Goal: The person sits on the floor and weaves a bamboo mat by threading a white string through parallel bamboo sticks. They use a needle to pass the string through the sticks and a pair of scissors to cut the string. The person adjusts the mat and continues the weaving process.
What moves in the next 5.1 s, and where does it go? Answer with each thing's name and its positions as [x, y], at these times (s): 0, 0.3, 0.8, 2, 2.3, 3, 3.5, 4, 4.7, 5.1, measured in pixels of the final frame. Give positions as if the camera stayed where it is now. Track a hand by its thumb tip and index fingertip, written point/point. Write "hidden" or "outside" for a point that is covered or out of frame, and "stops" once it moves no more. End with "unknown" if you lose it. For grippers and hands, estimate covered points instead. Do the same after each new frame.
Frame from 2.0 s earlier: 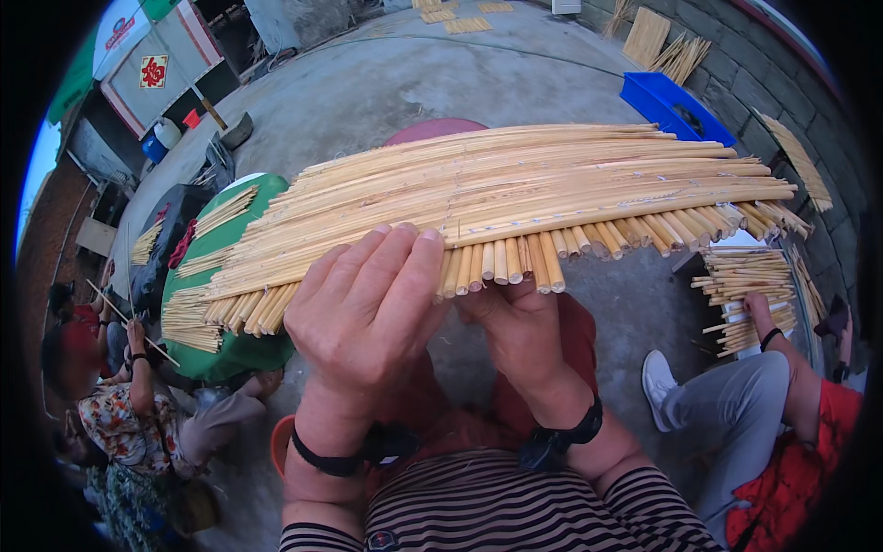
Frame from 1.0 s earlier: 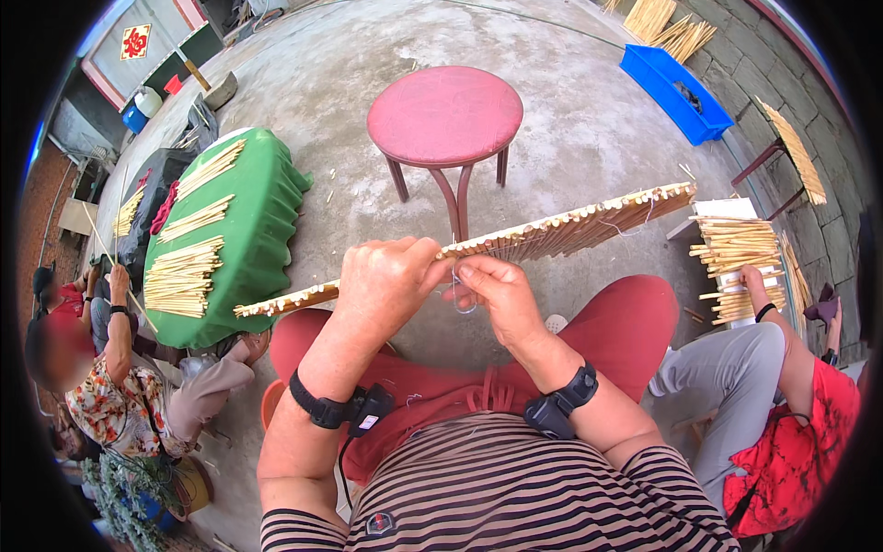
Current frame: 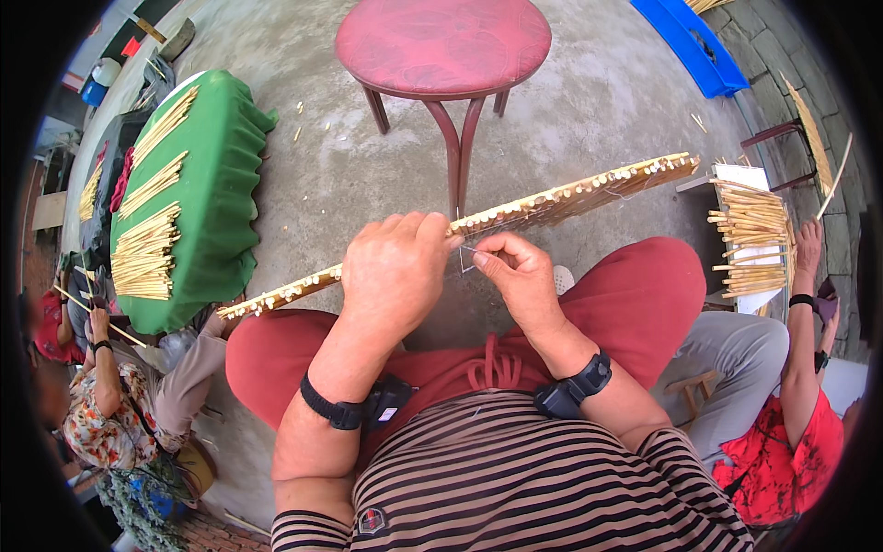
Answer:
bamboo stick mat: [469, 228] [469, 231] [471, 232] [484, 233] [484, 225] [481, 224] [478, 221] [474, 220] [479, 230] [487, 264]
metal needle: [462, 258] [461, 263] [461, 263] hidden hidden hidden hidden hidden [484, 243] [472, 264]
white string: [469, 266] [477, 253] [479, 267] hidden hidden hidden hidden hidden hidden [491, 297]
left hand: [449, 243]/[436, 234] [451, 243]/[436, 236] [452, 245]/[437, 238] [471, 289]/[469, 255] [478, 278]/[467, 250] [471, 273]/[466, 247] [472, 275]/[466, 246] [466, 266]/[467, 244] [472, 279]/[468, 251] [439, 290]/[440, 274]
right hand: [475, 255]/[474, 255] [468, 285]/[471, 277] [535, 252]/[534, 242] [484, 282]/[473, 285] [484, 282]/[474, 284] [483, 289]/[467, 291] [485, 297]/[465, 297] [493, 285]/[490, 298] [493, 273]/[485, 276] [525, 290]/[508, 288]

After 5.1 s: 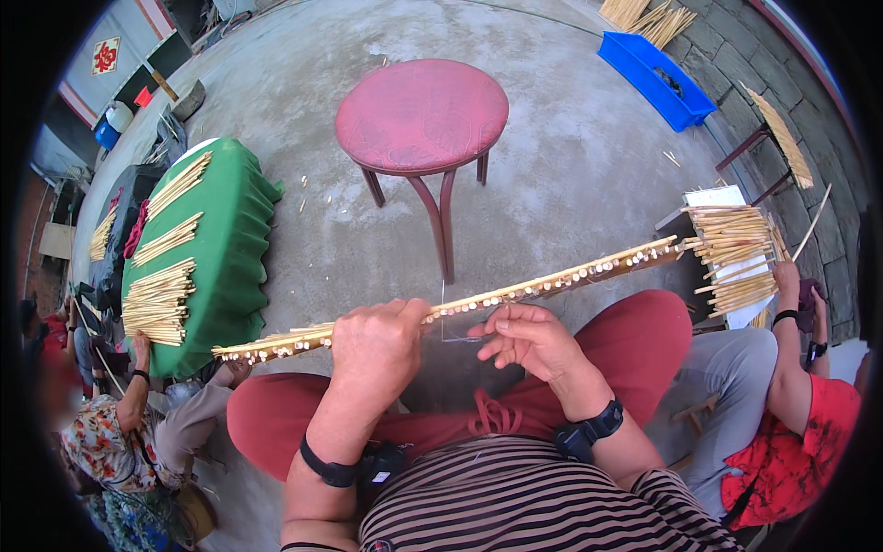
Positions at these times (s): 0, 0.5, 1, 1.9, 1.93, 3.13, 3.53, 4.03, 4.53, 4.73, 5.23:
bamboo stick mat: [455, 306] [658, 505] [454, 201] [423, 230] [422, 231] [437, 214] [431, 214] [487, 203] [508, 198] [517, 201] [435, 241]
metal needle: [443, 306] outside hidden hidden hidden [518, 197] [487, 232] [456, 266] [458, 254] [462, 249] [491, 268]
white string: [465, 338] hidden hidden hidden hidden [486, 274] [496, 278] hidden hidden hidden [496, 320]
left hand: [417, 329]/[417, 316] outside [445, 311]/[458, 281] [445, 313]/[453, 296] [445, 313]/[455, 296] [454, 293]/[453, 279] [447, 294]/[460, 291] [385, 307]/[411, 285] [393, 293]/[410, 286] [401, 291]/[417, 288] [428, 295]/[436, 295]
right hand: [494, 330]/[480, 330] [583, 316]/[591, 267] [543, 314]/[541, 300] [472, 303]/[483, 301] [474, 302]/[487, 300] [522, 223]/[513, 229] [517, 220]/[523, 224] [483, 277]/[488, 275] [482, 272]/[485, 269] [482, 270]/[483, 269] [515, 280]/[513, 282]

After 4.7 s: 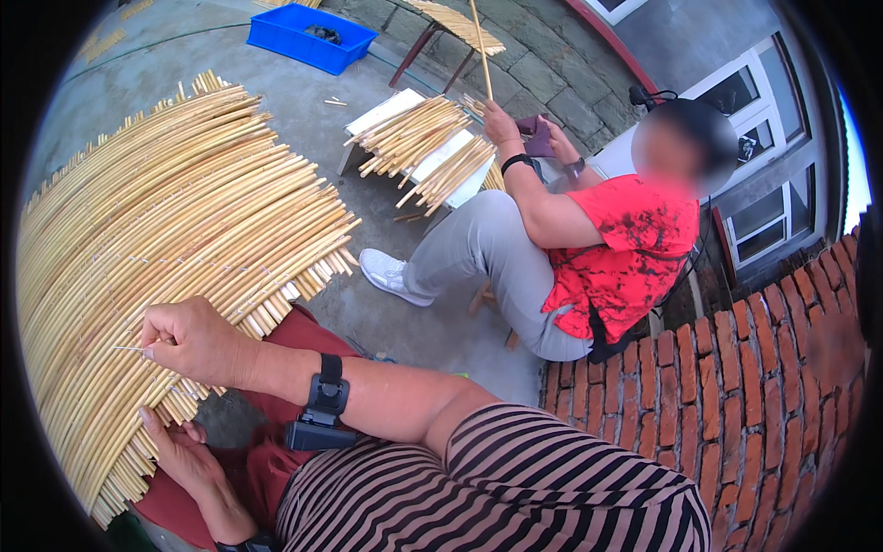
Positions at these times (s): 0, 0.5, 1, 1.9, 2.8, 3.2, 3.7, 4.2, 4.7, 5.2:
bamboo stick mat: [163, 255] [118, 352] [115, 349] [117, 355] [117, 351] [116, 352] [117, 352] [117, 351] [110, 361] [114, 357]
metal needle: [127, 348] [149, 348] [172, 382] [170, 378] [171, 379] [169, 379] [169, 377] [135, 378] [136, 368] [137, 357]
white string: hidden [185, 388] [196, 402] [198, 399] [198, 399] [196, 400] [197, 400] [188, 407] [187, 404] [173, 384]
right hand: [151, 352]/[153, 349] [167, 344]/[168, 347] [186, 365]/[183, 369] [180, 360]/[179, 365] [180, 363]/[179, 366] [179, 363]/[177, 366] [178, 363]/[177, 365] [154, 367]/[161, 371] [146, 358]/[152, 362] [150, 350]/[150, 350]

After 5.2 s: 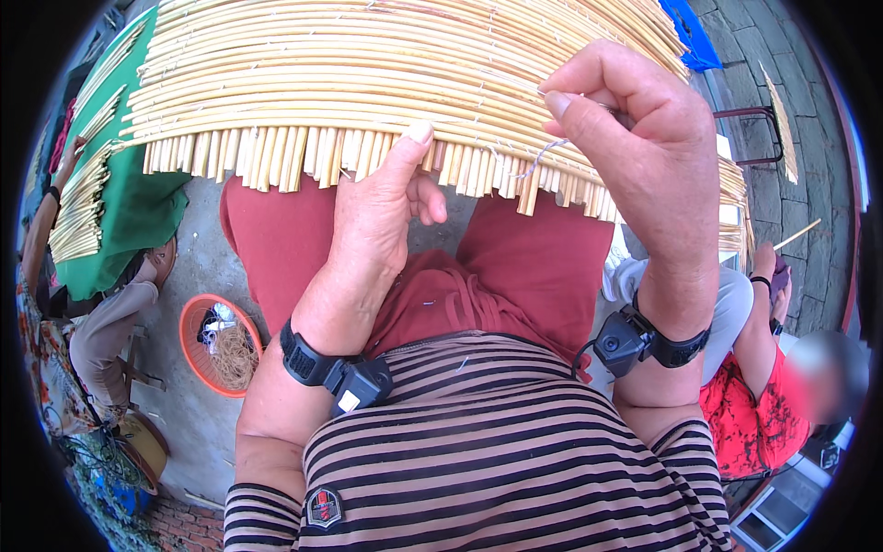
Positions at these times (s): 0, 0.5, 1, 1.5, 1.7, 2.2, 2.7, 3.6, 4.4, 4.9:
bamboo stick mat: [428, 55] [436, 58] [445, 53] [426, 43] [417, 40] outside hidden hidden [378, 64] [409, 35]
metal needle: [528, 87] [576, 59] [549, 76] [648, 16] [659, 9] hidden hidden hidden [453, 404] [484, 156]
white string: [541, 155] [545, 149] [542, 147] [547, 129] [536, 143] [737, 132] hidden hidden [439, 278] [490, 183]
left hand: [423, 126]/[424, 126] [460, 170]/[475, 155] [469, 168]/[469, 143] [479, 163]/[473, 145] [482, 169]/[481, 153] [545, 183]/[542, 139] unknown
right hand: [565, 104]/[560, 103] [583, 91]/[569, 89] [566, 88]/[553, 90] [643, 49]/[620, 33] [653, 44]/[626, 28] unknown

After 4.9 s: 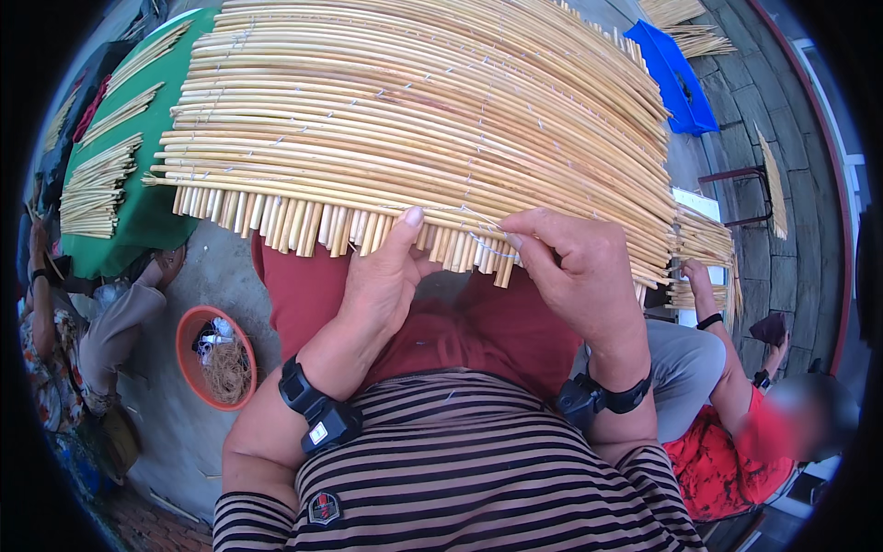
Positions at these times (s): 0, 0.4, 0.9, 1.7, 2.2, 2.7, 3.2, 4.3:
white string: [488, 250] [485, 250] [484, 250] [483, 250] [471, 245] [471, 250] hidden [496, 216]
right hand: [520, 235]/[514, 228] [521, 240]/[523, 246] [523, 239]/[516, 238] [517, 230]/[513, 234] [489, 225]/[502, 231] [487, 226]/[493, 227] [466, 225]/[470, 217] [449, 357]/[451, 354]

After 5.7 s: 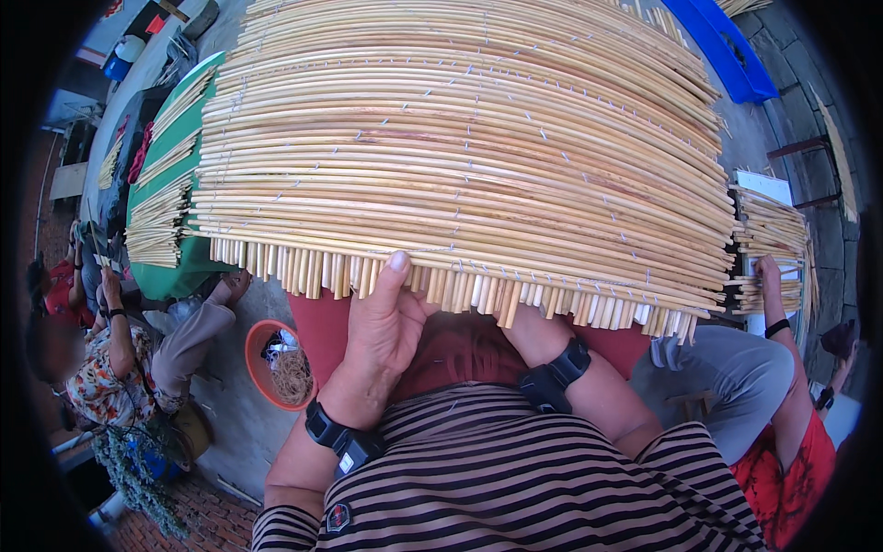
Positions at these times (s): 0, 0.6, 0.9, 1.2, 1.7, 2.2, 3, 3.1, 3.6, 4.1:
bamboo stick mat: [462, 145] [442, 143] [439, 144] [436, 146] [430, 151] [436, 152] [442, 148] stops
right hand: [497, 296]/[494, 285] [533, 282]/[540, 249] [498, 306]/[494, 271] [473, 288]/[476, 252] [471, 283]/[475, 253] [465, 280]/[469, 257] [464, 279]/[469, 263] [466, 281]/[471, 267] [468, 286]/[472, 276] [467, 286]/[470, 281]

